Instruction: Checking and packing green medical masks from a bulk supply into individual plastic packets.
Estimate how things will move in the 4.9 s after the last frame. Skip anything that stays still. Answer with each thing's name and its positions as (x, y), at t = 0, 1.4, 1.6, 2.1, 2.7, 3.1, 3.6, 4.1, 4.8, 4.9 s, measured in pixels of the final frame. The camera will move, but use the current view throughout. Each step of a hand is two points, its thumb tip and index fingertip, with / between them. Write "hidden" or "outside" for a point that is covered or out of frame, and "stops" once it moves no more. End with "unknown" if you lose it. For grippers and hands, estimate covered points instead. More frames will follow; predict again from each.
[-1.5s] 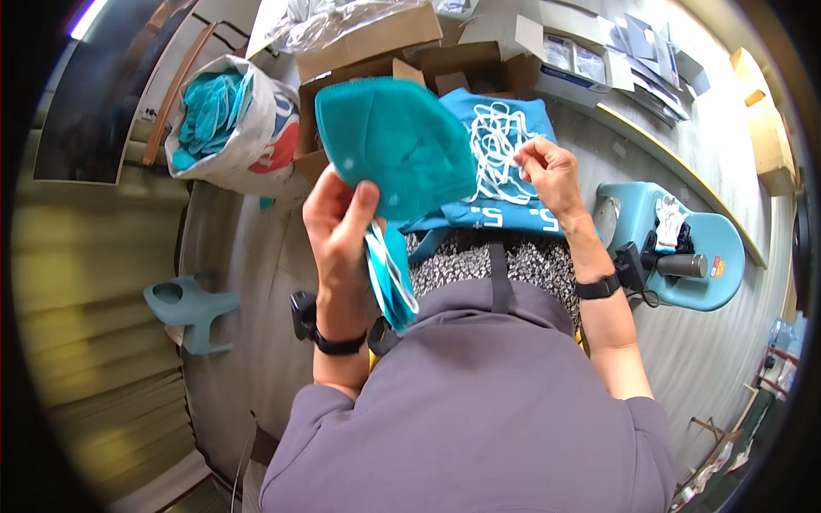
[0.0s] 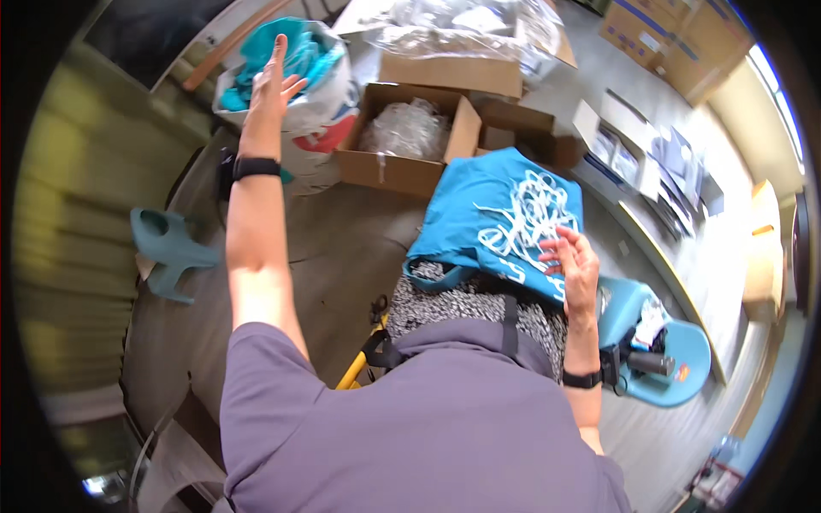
bundle of white ear straps: (529, 218) (513, 211) (504, 202) (391, 88) hidden hidden hidden hidden hidden hidden
stack of sealed mask packets: (604, 147) (604, 147) (604, 147) (604, 147) (604, 147) (604, 147) (604, 147) (606, 148) (603, 139) (575, 162)
left hand: (296, 45)/(292, 60) (519, 218)/(519, 211) (505, 186)/(508, 187) (399, 93)/(385, 89) (508, 208)/(518, 187) (487, 241)/(501, 223) (488, 216)/(499, 206) (487, 211)/(498, 203) (496, 238)/(504, 222) (493, 252)/(502, 232)
right hand: (561, 242)/(558, 232) (544, 222)/(547, 198) (559, 227)/(564, 207) (559, 225)/(560, 211) (578, 213)/(577, 206) (631, 177)/(627, 176) (585, 164)/(607, 170) (594, 169)/(602, 174) (595, 181)/(595, 168) (575, 215)/(579, 194)

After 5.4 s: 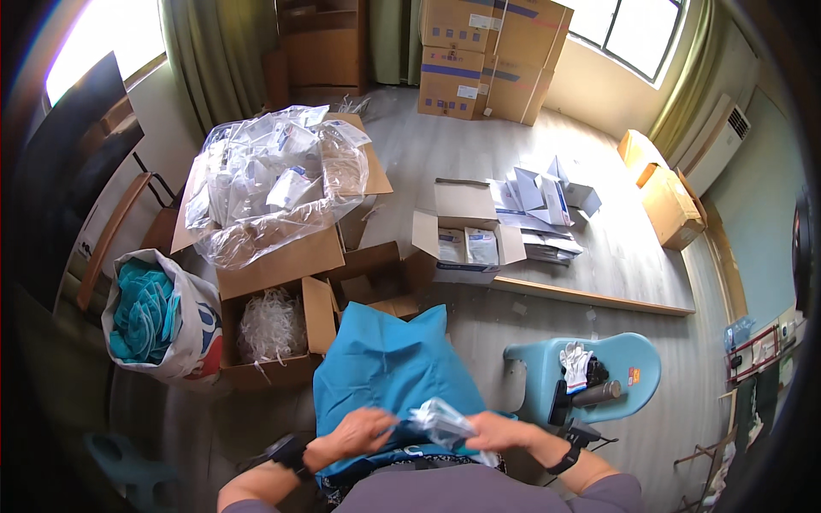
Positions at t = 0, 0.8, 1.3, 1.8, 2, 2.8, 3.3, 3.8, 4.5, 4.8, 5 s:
stack of sealed mask packets: (443, 422) (388, 388) (377, 404) (381, 413) stops
white plastic mask packet: hidden hidden hidden (393, 384) (400, 388) (412, 410) (412, 445) (380, 433) (388, 448) (410, 448) (392, 449)
white plastic mask packet: hidden hidden hidden hidden hidden hidden hidden (401, 391) (401, 396) (407, 415) (389, 422)
teal folded mask: hidden hidden hidden hidden hidden (420, 409) (430, 400) (355, 315) hidden hidden hidden
left hand: (391, 439)/(399, 425) (385, 394)/(377, 377) (369, 392)/(377, 373) (387, 392)/(389, 364) (398, 390)/(396, 377) (420, 422)/(412, 422) (381, 450)/(370, 451) (368, 385)/(362, 374) (392, 391)/(386, 391) (389, 416)/(382, 416) (344, 419)/(338, 421)
right hand: (470, 443)/(459, 431) (391, 414)/(404, 379) (422, 378)/(423, 372) (409, 387)/(413, 373) (407, 385)/(410, 372) (400, 374)/(413, 377) (415, 377)/(423, 377) (405, 387)/(416, 375) (397, 381)/(406, 384) (404, 366)/(415, 370) (415, 371)/(427, 375)

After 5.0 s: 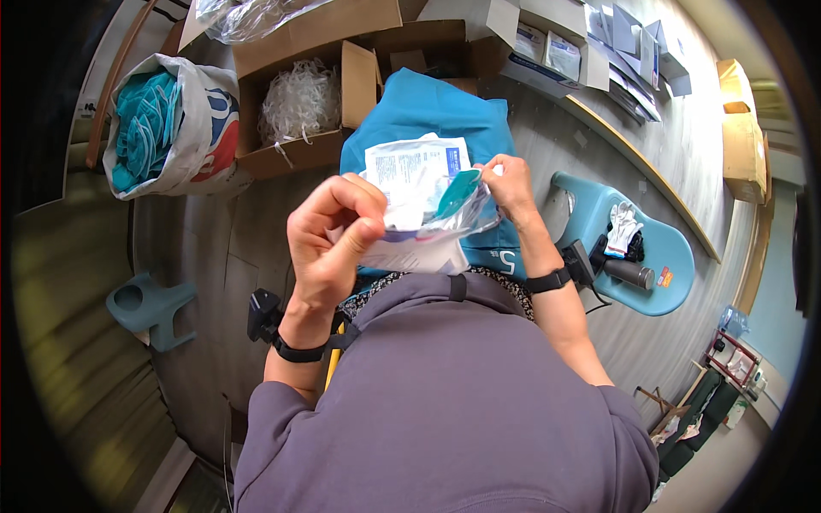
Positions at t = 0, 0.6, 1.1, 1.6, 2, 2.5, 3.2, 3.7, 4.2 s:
white plastic mask packet: (423, 256) (430, 257) (425, 214) (428, 234) (426, 264) (444, 255) (446, 260) (451, 257) (485, 244)
white plastic mask packet: (436, 224) (476, 215) (477, 196) (478, 252) (482, 252) hidden hidden hidden hidden
white plastic mask packet: hidden hidden (378, 230) (378, 230) (452, 212) (446, 210) (436, 164) (454, 170) (560, 183)
teal folded mask: (458, 192) (440, 204) (405, 131) (435, 152) (425, 140) stops
teal folded mask: hidden hidden hidden hidden hidden (472, 231) (448, 133) (403, 154) (434, 160)
left hand: (390, 215)/(379, 217) (422, 196)/(423, 183) (365, 135)/(364, 138) (425, 156)/(420, 136) (446, 201)/(439, 194) (401, 199)/(395, 208) (379, 144)/(404, 161) (423, 157)/(419, 154) (417, 119)/(416, 116)
right hand: (473, 166)/(484, 175) (471, 166)/(478, 173) (456, 158)/(465, 136) (450, 202)/(442, 191) (461, 189)/(465, 189) (509, 165)/(512, 172) (458, 203)/(454, 190) (476, 197)/(475, 182) (585, 169)/(554, 192)

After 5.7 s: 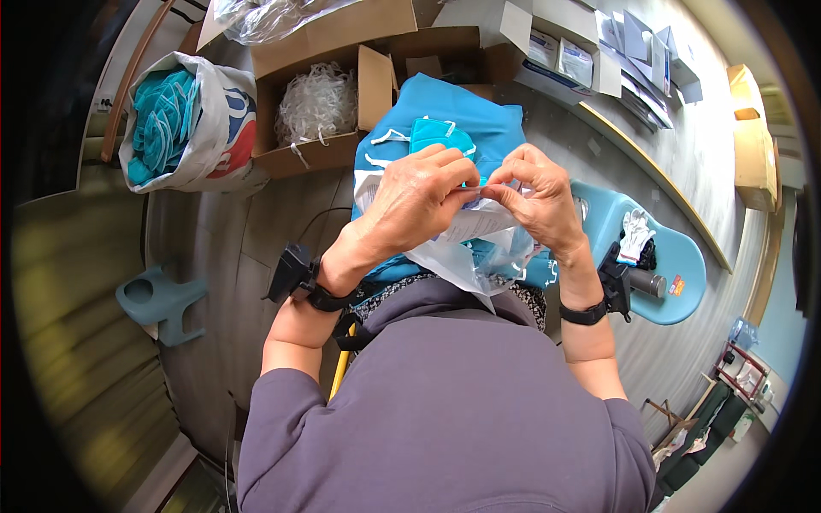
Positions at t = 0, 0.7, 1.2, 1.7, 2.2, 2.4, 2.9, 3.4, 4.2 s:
white plastic mask packet: (459, 264) (487, 284) (502, 295) (609, 312) (656, 282) (607, 237) (630, 223) (660, 170) (578, 192)
white plastic mask packet: (462, 215) (501, 235) (437, 224) (456, 207) (466, 218) (443, 87) (463, 75) (405, 78) (448, 112)
teal folded mask: hidden (495, 264) (458, 202) (455, 195) (452, 188) stops
left hand: (472, 195)/(466, 186) (457, 262)/(441, 256) (384, 171)/(391, 178) (398, 181)/(389, 198) (348, 198)/(374, 184) (381, 167)/(360, 122) (445, 126)/(430, 90) (374, 123)/(368, 117) (426, 138)/(424, 119)
right hand: (485, 194)/(491, 180) (541, 158)/(543, 172) (541, 183)/(544, 199) (581, 197)/(569, 210) (583, 176)/(551, 189) (552, 132)/(527, 151) (530, 124)/(512, 131) (561, 116)/(548, 105) (513, 116)/(495, 111)

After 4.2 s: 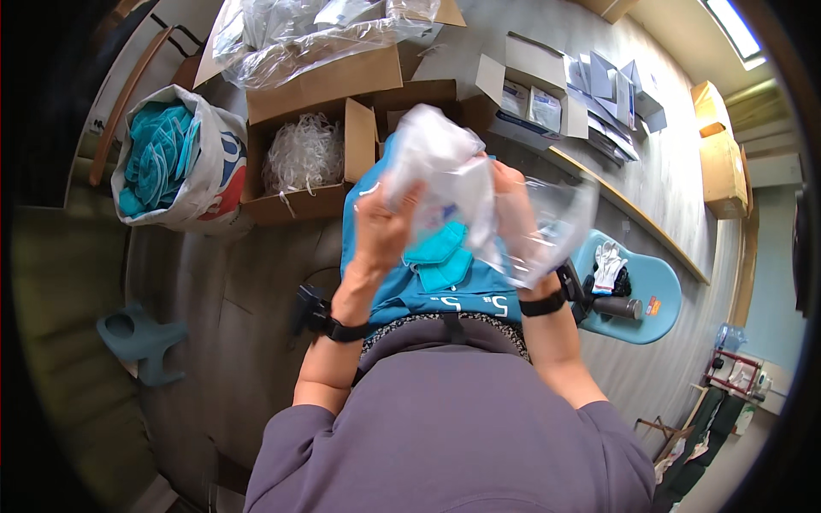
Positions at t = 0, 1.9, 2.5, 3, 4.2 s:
left hand: (417, 191)/(414, 173) (365, 68)/(366, 76) (374, 33)/(377, 33) (357, 203)/(357, 197) (357, 196)/(361, 193)
right hand: (491, 168)/(475, 164) (474, 201)/(472, 194) (476, 191)/(474, 189) (500, 202)/(499, 196) (528, 394)/(516, 398)

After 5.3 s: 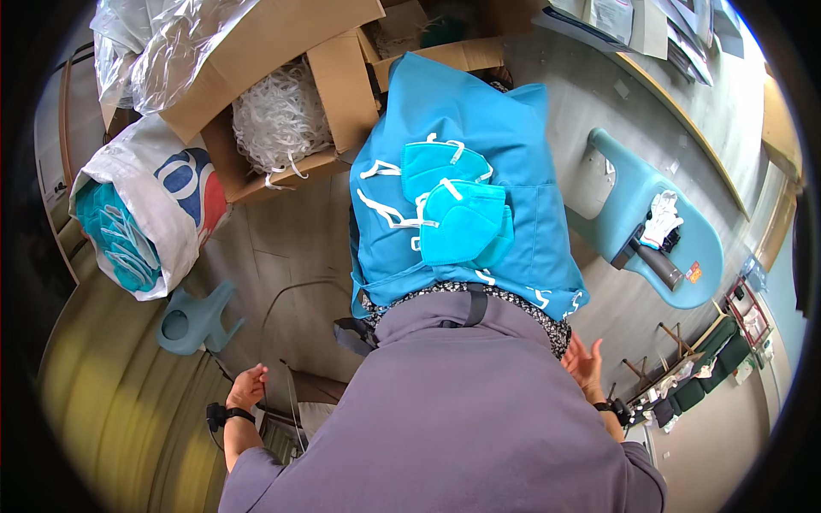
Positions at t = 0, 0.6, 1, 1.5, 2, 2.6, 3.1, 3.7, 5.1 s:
teal folded mask: (462, 222) (462, 222) (462, 222) (462, 222) (462, 222) (462, 222) (469, 215) (513, 279) (481, 324)
left hand: (258, 366)/(262, 371) (208, 440)/(214, 438) (211, 423)/(218, 422) (255, 385)/(262, 388) (289, 377)/(291, 385) (390, 252)/(388, 244) (458, 242)/(454, 208) (437, 290)/(428, 252) (483, 311)/(511, 317)
right hand: (597, 339)/(571, 340) (577, 413)/(571, 413) (636, 456)/(636, 462) (701, 364)/(700, 368) (681, 259)/(681, 256) (599, 216)/(594, 209) (508, 209)/(501, 176) (578, 252)/(571, 240) (501, 288)/(486, 275)

